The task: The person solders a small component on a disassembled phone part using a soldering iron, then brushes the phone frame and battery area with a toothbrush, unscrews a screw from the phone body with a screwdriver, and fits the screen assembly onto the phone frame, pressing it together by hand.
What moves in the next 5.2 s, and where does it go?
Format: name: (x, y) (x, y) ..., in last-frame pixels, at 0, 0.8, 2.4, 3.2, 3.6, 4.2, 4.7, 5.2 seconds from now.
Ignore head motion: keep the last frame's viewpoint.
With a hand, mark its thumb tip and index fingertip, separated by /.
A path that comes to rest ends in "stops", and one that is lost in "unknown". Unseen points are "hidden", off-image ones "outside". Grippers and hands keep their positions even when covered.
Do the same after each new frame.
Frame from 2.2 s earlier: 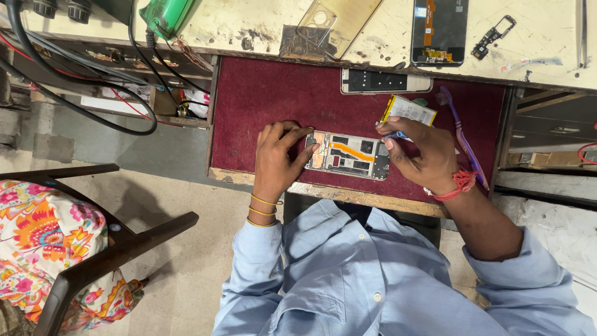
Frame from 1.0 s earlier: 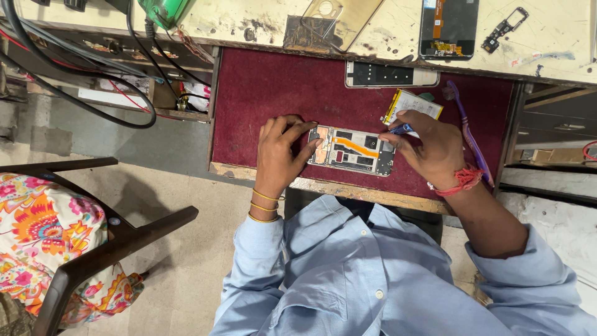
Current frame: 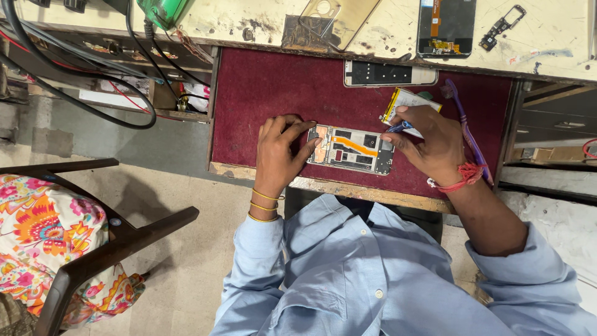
silver phone frame: (350, 149) (350, 150) (347, 150) (347, 150) (347, 150) (346, 150) (345, 139) (332, 141)
blue screwdriver: (398, 127) (396, 130) (478, 89) (478, 89) (479, 97) (477, 109) stops
right hand: (384, 138)/(400, 109) (384, 137)/(393, 112) (477, 105)/(489, 103) (479, 104)/(489, 96) (490, 105)/(498, 97) (360, 177)/(362, 137) (367, 165)/(374, 123) (454, 68)/(446, 50)

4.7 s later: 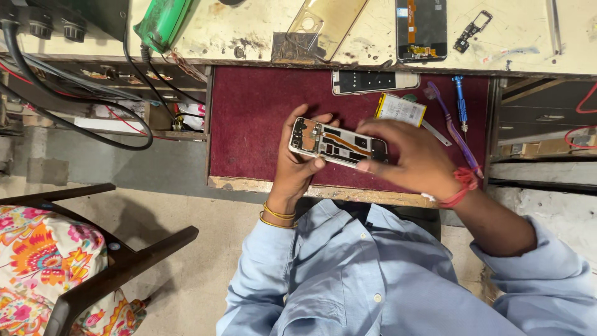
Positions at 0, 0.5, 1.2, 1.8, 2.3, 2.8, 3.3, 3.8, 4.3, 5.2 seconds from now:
silver phone frame: (338, 145) (325, 147) (307, 143) (307, 127) (324, 141) (325, 140) (331, 145) (328, 145) (309, 128) (309, 128)
cracked black phone screen: (422, 27) (417, 23) (371, 160) (341, 162) (452, 40) (433, 27) stops
white and pink LCD package: hidden hidden hidden hidden hidden hidden (66, 187) (153, 178) (292, 155) (443, 130)
left hand: (326, 162)/(306, 104) (310, 147)/(296, 106) (297, 131)/(294, 109) (300, 126)/(312, 104) (298, 126)/(312, 105) (297, 126)/(311, 104) (231, 172)/(201, 138) (146, 191)/(140, 163) (296, 163)/(290, 139) (322, 154)/(329, 137)
right hand: (360, 167)/(364, 127) (433, 71)/(424, 55) (399, 176)/(389, 143) (359, 201)/(366, 140) (450, 79)/(495, 21) (356, 160)/(362, 103) (349, 176)/(353, 125) (355, 165)/(357, 129) (344, 169)/(336, 136) (460, 150)/(525, 22)

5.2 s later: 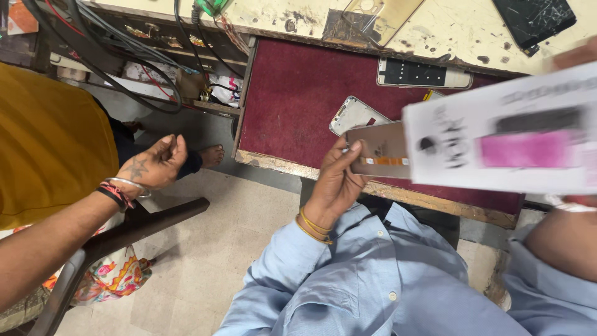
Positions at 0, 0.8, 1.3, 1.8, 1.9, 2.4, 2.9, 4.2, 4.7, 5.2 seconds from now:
silver phone frame: (359, 118) (359, 118) (375, 135) (375, 134) (371, 131) (351, 115) (365, 107) (373, 128) (386, 130) (386, 131)
white and pink LCD package: (508, 133) (518, 19) stops
new screen assembly with silver back: (381, 151) (419, 144) (495, 115) (493, 111) (495, 111) (529, 110) (503, 109) (444, 128) (416, 130) (427, 131)
left hand: (356, 143)/(365, 128) (395, 128)/(410, 103) (338, 155)/(356, 90) (343, 150)/(351, 95) (342, 152)/(347, 97) (329, 145)/(333, 104) (350, 118)/(377, 92) (367, 148)/(373, 99) (384, 155)/(373, 94) (384, 159)/(377, 103)
right hand: (520, 157)/outside (477, 159)/(407, 172) (511, 161)/(456, 114) (504, 155)/(461, 99) (506, 154)/(459, 104) (537, 161)/(488, 106) (490, 162)/(475, 96) (427, 186)/(426, 134) (400, 179)/(424, 116) (406, 185)/(418, 124)

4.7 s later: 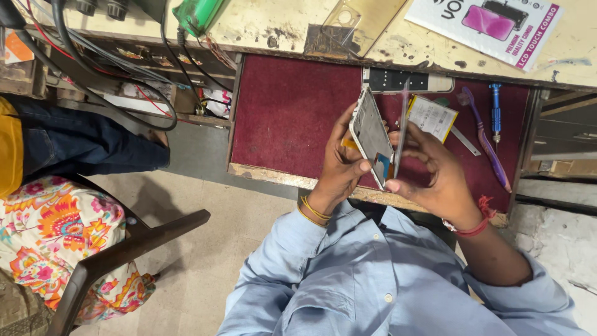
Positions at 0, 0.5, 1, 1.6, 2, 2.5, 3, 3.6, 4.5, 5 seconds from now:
silver phone frame: (371, 137) (372, 138) (367, 145) (356, 134) (355, 135) (380, 136) (372, 130) (367, 149) (380, 157) (363, 157)
new screen assembly with silver back: (402, 135) (412, 136) (394, 145) (431, 141) (444, 132) (457, 131) (484, 128) (513, 121) (489, 107) (470, 134)
left hand: (371, 162)/(358, 102) (371, 166)/(363, 110) (364, 171)/(368, 125) (356, 159)/(359, 115) (355, 155)/(355, 108) (392, 172)/(360, 109) (381, 162)/(356, 108) (344, 142)/(377, 145) (370, 182)/(375, 126) (351, 180)/(361, 121)
right hand: (389, 185)/(408, 122) (394, 190)/(403, 130) (382, 197)/(400, 129) (408, 198)/(418, 142) (423, 186)/(432, 132) (434, 180)/(443, 123) (453, 181)/(454, 127) (505, 166)/(497, 102) (482, 154)/(465, 100) (444, 184)/(444, 128)

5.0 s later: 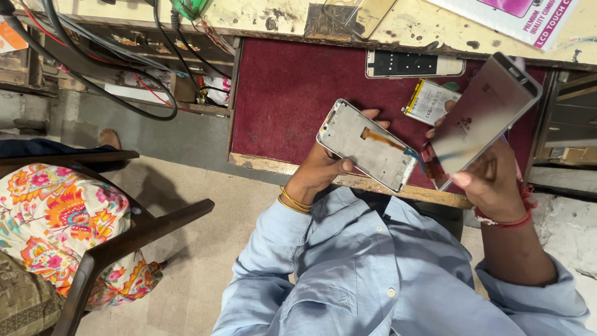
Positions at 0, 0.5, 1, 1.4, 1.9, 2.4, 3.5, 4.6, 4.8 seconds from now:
silver phone frame: (367, 146) (365, 150) (377, 151) (367, 148) (362, 144) (379, 152) (412, 136) (400, 171) (398, 175)
new screen assembly with silver back: (481, 120) (468, 125) (411, 140) (389, 147) (391, 146) (405, 145) (409, 93) (389, 176) (386, 180)
left hand: (354, 170)/(365, 108) (359, 188)/(375, 117) (375, 190)/(384, 112) (384, 188)/(381, 121) (378, 182)/(372, 114) (390, 194)/(379, 113) (379, 149)/(378, 116) (385, 184)/(390, 115) (386, 190)/(390, 119)
right hand: (452, 173)/(453, 114) (444, 181)/(454, 119) (400, 189)/(419, 120) (390, 191)/(404, 133) (393, 190)/(407, 132) (405, 194)/(416, 133) (426, 158)/(419, 140) (386, 218)/(402, 164) (384, 208)/(397, 163)

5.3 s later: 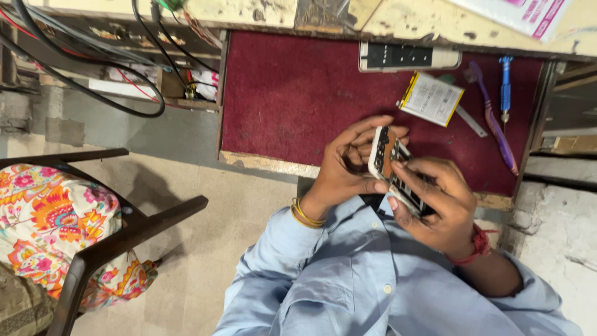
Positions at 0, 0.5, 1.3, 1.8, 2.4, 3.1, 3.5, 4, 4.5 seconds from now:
left hand: (385, 190)/(385, 118) (387, 186)/(387, 114) (386, 184)/(388, 114) (389, 188)/(393, 120) (394, 198)/(399, 127) (395, 199)/(401, 128) (391, 192)/(398, 128) (388, 188)/(393, 126) (387, 190)/(393, 129)
right hand: (388, 198)/(397, 165) (390, 198)/(399, 164) (391, 197)/(398, 163) (401, 189)/(404, 166) (402, 187)/(405, 173) (402, 187)/(409, 175) (400, 188)/(407, 173) (389, 205)/(403, 174) (390, 201)/(401, 176)

